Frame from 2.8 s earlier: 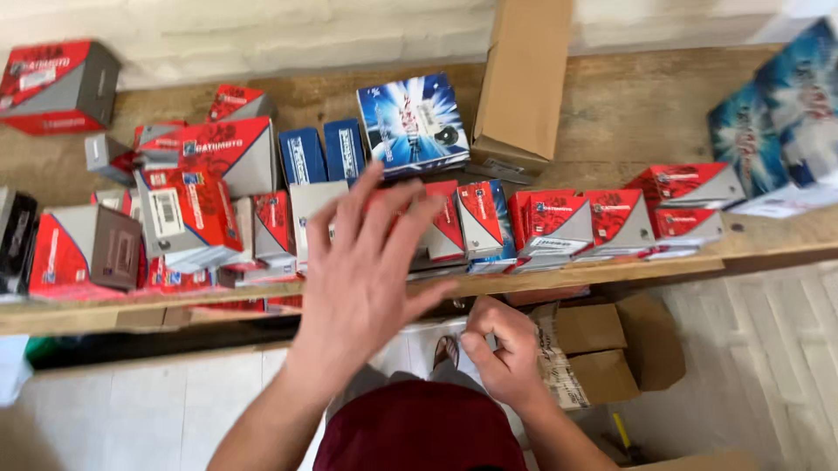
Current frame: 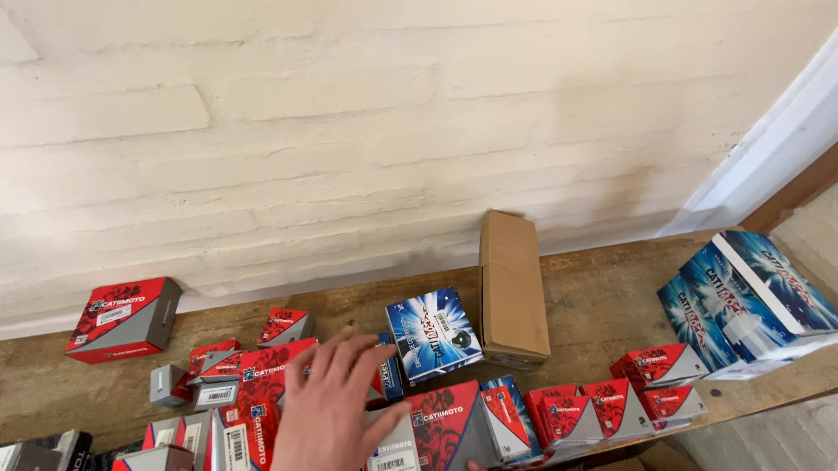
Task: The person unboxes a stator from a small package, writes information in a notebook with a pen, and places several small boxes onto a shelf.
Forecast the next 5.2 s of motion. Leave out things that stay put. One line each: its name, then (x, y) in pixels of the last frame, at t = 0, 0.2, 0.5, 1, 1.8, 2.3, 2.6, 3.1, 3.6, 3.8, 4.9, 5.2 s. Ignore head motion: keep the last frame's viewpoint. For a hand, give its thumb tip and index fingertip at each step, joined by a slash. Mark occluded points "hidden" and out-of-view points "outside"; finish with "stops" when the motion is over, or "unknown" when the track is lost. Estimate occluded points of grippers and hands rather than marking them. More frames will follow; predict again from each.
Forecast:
red and gray Catimoto stator box: (449, 425) (449, 425) (467, 426) (465, 434) (476, 460) outside outside outside outside outside hidden hidden
small red and gray box with barcode: (304, 366) (330, 377) (330, 377) (330, 377) (330, 377) (330, 377) (330, 377) (330, 377) (330, 377) (330, 377) hidden hidden
left hand: (415, 407)/(395, 353) outside/(447, 405) outside/(457, 408) outside/(462, 412) outside/(487, 435) outside/(487, 421) outside/(495, 463) outside outside outside unknown

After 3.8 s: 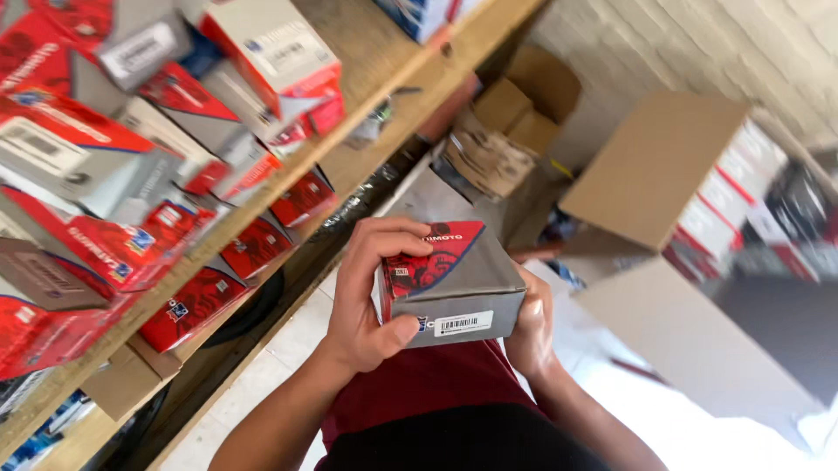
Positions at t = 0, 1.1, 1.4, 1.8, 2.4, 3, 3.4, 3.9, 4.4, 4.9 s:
red and gray Catimoto stator box: (449, 281) outside outside outside outside outside outside outside outside outside
left hand: (423, 329)/(425, 248) outside outside outside outside outside outside outside outside outside/(835, 377)
right hand: (542, 293)/(482, 294) outside outside outside outside outside outside outside outside (819, 419)/(837, 399)

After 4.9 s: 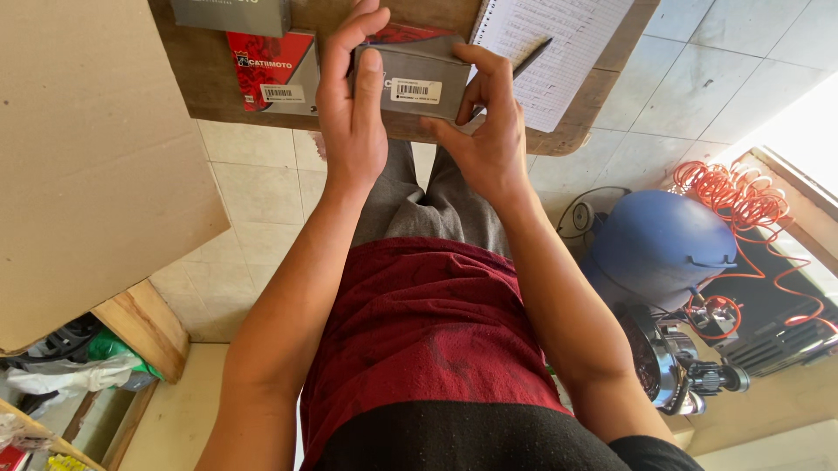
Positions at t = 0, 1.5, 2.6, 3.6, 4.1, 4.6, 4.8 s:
red and gray Catimoto stator box: (412, 75) (426, 68) (437, 71) (446, 69) stops
black pen: (529, 60) (552, 187) (542, 179) (576, 135) (571, 128) (572, 131) (573, 123)
left hand: (369, 52)/(386, 16) (393, 62)/(396, 32) (404, 68)/(402, 36) (411, 73)/(401, 52) stops
right hand: (427, 124)/(463, 51) (540, 165)/(555, 172) (535, 150)/(543, 152) (573, 103)/(564, 102) (563, 102)/(571, 97) (565, 102)/(569, 105) (566, 95)/(575, 99)

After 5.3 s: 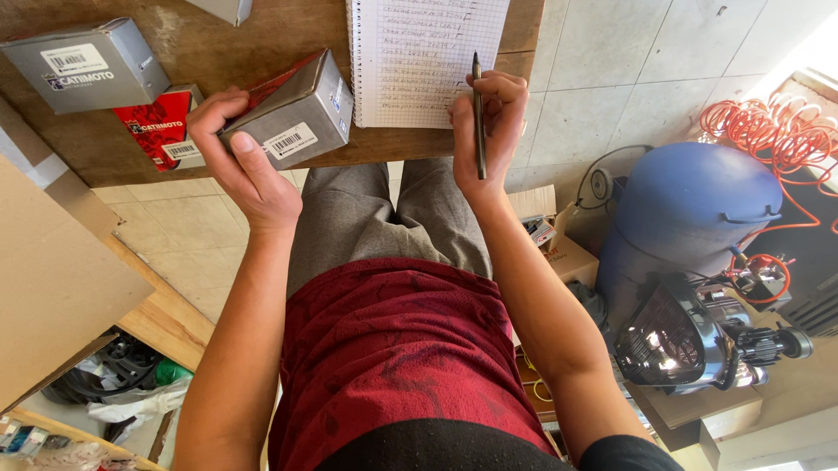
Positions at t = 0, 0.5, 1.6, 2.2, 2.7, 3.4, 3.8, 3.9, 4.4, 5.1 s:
red and gray Catimoto stator box: (291, 111) (291, 113) (291, 120) (292, 120) (284, 129) (307, 151) (319, 173) (331, 177) (357, 193) (350, 201)
black pen: (478, 116) (476, 159) (466, 135) (469, 135) (449, 146) (324, 183) stops
left hand: (234, 137)/(244, 108) (236, 138)/(246, 108) (236, 144)/(245, 110) (239, 144)/(247, 111) (287, 159)/(238, 105) (317, 174)/(263, 146) (333, 247)/(316, 196) (323, 231)/(309, 178) (356, 233)/(311, 154) (279, 186)/(252, 147)
right hand: (466, 99)/(478, 90) (463, 135)/(474, 129) (456, 100)/(469, 102) (460, 101)/(469, 103) (452, 113)/(458, 99) (361, 181)/(368, 135) (359, 192)/(369, 135) (364, 197)/(377, 131) (344, 233)/(374, 151) (377, 234)/(392, 166)

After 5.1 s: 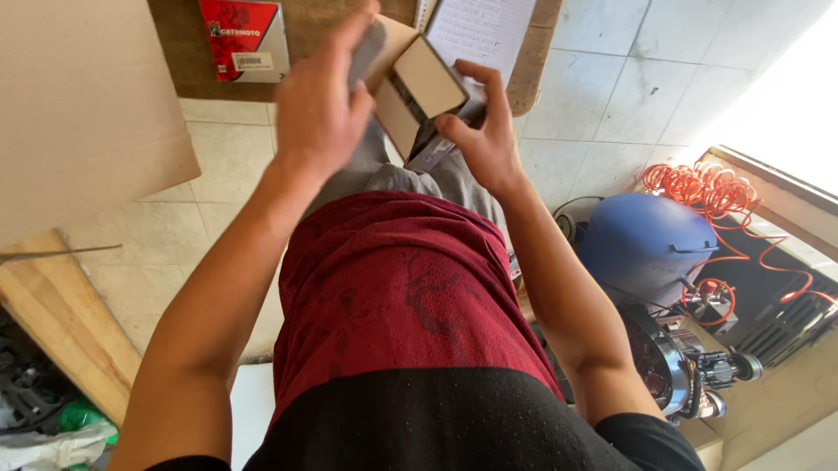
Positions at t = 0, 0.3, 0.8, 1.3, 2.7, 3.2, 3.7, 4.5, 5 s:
red and gray Catimoto stator box: (419, 94) (416, 92) (408, 82) (402, 86) (371, 73) (364, 73) (351, 66) (331, 57) (331, 57)
stator in a plastic bag: hidden hidden (410, 85) (397, 91) (372, 76) (359, 74) (369, 81) (368, 92) (378, 91)
left hand: (354, 78)/(357, 14) (336, 35)/(320, 6) (373, 98)/(358, 23) (345, 76)/(333, 22) (357, 94)/(320, 33) (372, 120)/(319, 29) (383, 121)/(327, 35) (331, 92)/(368, 56) (324, 73)/(399, 55)
right hand: (440, 124)/(455, 73) (450, 137)/(460, 68) (455, 109)/(463, 70) (449, 116)/(444, 91) (459, 72)/(452, 68) (377, 87)/(377, 86) (389, 97)/(393, 86) (383, 148)/(389, 113) (393, 126)/(417, 122)

